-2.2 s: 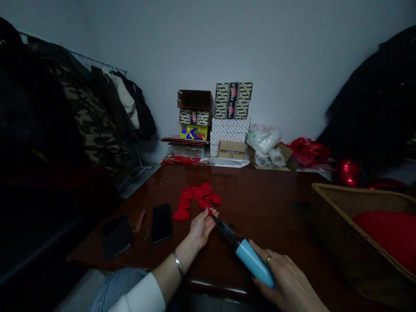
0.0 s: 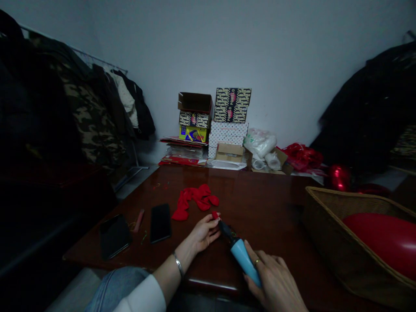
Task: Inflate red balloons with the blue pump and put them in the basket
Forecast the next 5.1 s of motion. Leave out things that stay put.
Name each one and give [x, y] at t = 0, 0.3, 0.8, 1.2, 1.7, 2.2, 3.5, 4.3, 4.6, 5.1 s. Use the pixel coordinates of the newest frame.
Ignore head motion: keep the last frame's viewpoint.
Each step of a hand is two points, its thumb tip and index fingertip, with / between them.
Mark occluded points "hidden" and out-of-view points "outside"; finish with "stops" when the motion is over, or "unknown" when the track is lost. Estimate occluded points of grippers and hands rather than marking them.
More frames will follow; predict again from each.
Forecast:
blue balloon pump: [242, 255] [242, 257] [243, 255] [240, 254] [228, 250] [222, 244] [231, 263] [220, 247] [225, 257] [236, 272]
red balloon: [214, 215] [204, 206] [214, 214] [211, 213] [202, 210] [196, 207] [187, 199] [192, 204] [187, 201] [185, 201]
left hand: [219, 221]/[217, 216] [217, 224]/[211, 207] [218, 220]/[220, 216] [216, 215]/[221, 217] [209, 207]/[212, 215] [204, 202]/[209, 209] [200, 204]/[202, 209] [205, 209]/[206, 216] [200, 205]/[201, 213] [199, 204]/[199, 211]
right hand: [252, 273]/[244, 244] [253, 278]/[245, 247] [253, 275]/[246, 245] [249, 274]/[243, 245] [236, 268]/[235, 241] [230, 266]/[228, 233] [248, 298]/[237, 258] [234, 273]/[224, 240] [242, 288]/[231, 253] [257, 309]/[241, 270]

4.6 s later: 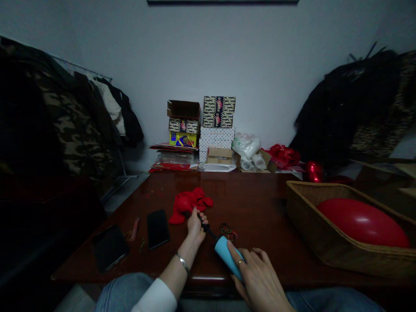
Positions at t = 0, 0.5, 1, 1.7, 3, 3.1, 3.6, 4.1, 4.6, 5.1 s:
blue balloon pump: [224, 249] [233, 260] [224, 247] [228, 253] [221, 245] [221, 245] [235, 260] [227, 250] [221, 242] [231, 256]
right hand: [240, 272]/[228, 243] [253, 286]/[238, 256] [238, 270]/[226, 243] [246, 278]/[234, 251] [234, 266]/[225, 239] [235, 268]/[226, 241] [255, 287]/[242, 258] [241, 272]/[231, 244] [233, 261]/[225, 236] [249, 283]/[237, 253]

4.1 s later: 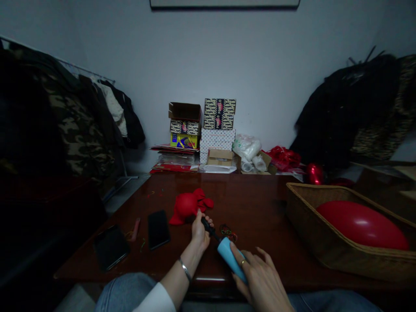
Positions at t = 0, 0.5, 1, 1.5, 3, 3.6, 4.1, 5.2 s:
blue balloon pump: [227, 250] [221, 243] [230, 256] [229, 254] [234, 258] [224, 247] [220, 245] [223, 248]
left hand: [200, 209]/[203, 217] [201, 209]/[204, 215] [191, 205]/[195, 212] [196, 208]/[201, 215] [198, 208]/[199, 212] [203, 210]/[205, 217] [200, 208]/[202, 215] [200, 209]/[202, 216]
right hand: [241, 272]/[231, 244] [233, 262]/[225, 237] [248, 283]/[237, 254] [245, 280]/[235, 251] [253, 284]/[240, 256] [237, 268]/[227, 241] [233, 266]/[224, 239] [238, 271]/[228, 244]

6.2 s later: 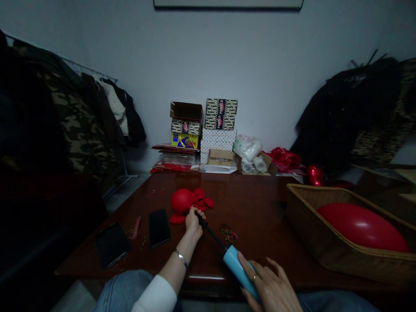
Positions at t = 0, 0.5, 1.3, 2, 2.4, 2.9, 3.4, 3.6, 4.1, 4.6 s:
blue balloon pump: [233, 257] [222, 246] [217, 241] [231, 256] [222, 242] [220, 244] [233, 258] [228, 253] [219, 242] [224, 252]
red balloon: [183, 201] [186, 200] [186, 200] [186, 199] [192, 200] [188, 201] [183, 201] [185, 201] [190, 200] [183, 202]
right hand: [249, 284]/[239, 255] [234, 266]/[226, 240] [227, 261]/[221, 235] [246, 282]/[236, 254] [233, 262]/[225, 237] [231, 264]/[224, 239] [248, 284]/[239, 255] [242, 275]/[233, 249] [230, 259]/[223, 236] [237, 273]/[230, 247]

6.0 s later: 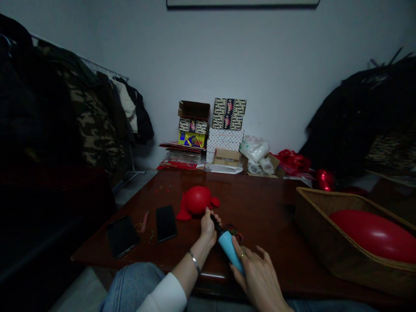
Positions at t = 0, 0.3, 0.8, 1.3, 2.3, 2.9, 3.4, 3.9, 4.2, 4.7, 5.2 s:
blue balloon pump: [228, 244] [232, 250] [240, 262] [229, 245] [236, 258] [236, 255] [227, 242] [231, 250] [240, 263] [234, 250] [228, 242]
left hand: [209, 206]/[213, 214] [206, 204]/[210, 212] [202, 201]/[206, 209] [206, 203]/[211, 211] [203, 202]/[207, 210] [205, 203]/[209, 211] [210, 205]/[213, 214] [205, 203]/[208, 211] [202, 201]/[205, 208] [208, 204]/[211, 212] [210, 205]/[213, 213]
right hand: [239, 264]/[233, 238] [245, 273]/[239, 246] [254, 292]/[247, 260] [240, 265]/[234, 240] [249, 285]/[243, 255] [250, 280]/[243, 251] [238, 259]/[232, 236] [244, 273]/[238, 246] [256, 294]/[250, 262] [246, 273]/[239, 245] [239, 261]/[232, 236]

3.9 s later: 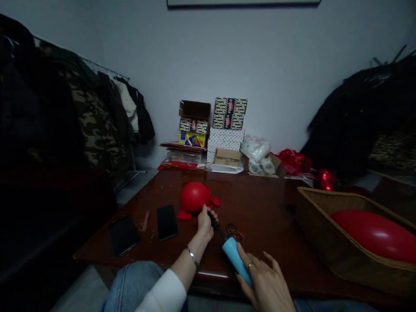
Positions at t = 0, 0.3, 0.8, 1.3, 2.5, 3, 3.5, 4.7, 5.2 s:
blue balloon pump: [231, 250] [241, 262] [234, 250] [228, 242] [231, 246] [227, 242] [241, 260] [227, 240] [237, 254]
right hand: [245, 273]/[238, 245] [256, 293]/[250, 262] [247, 272]/[239, 245] [239, 261]/[233, 236] [243, 268]/[236, 242] [239, 262]/[233, 237] [257, 291]/[249, 258] [238, 259]/[232, 233] [252, 282]/[243, 251]

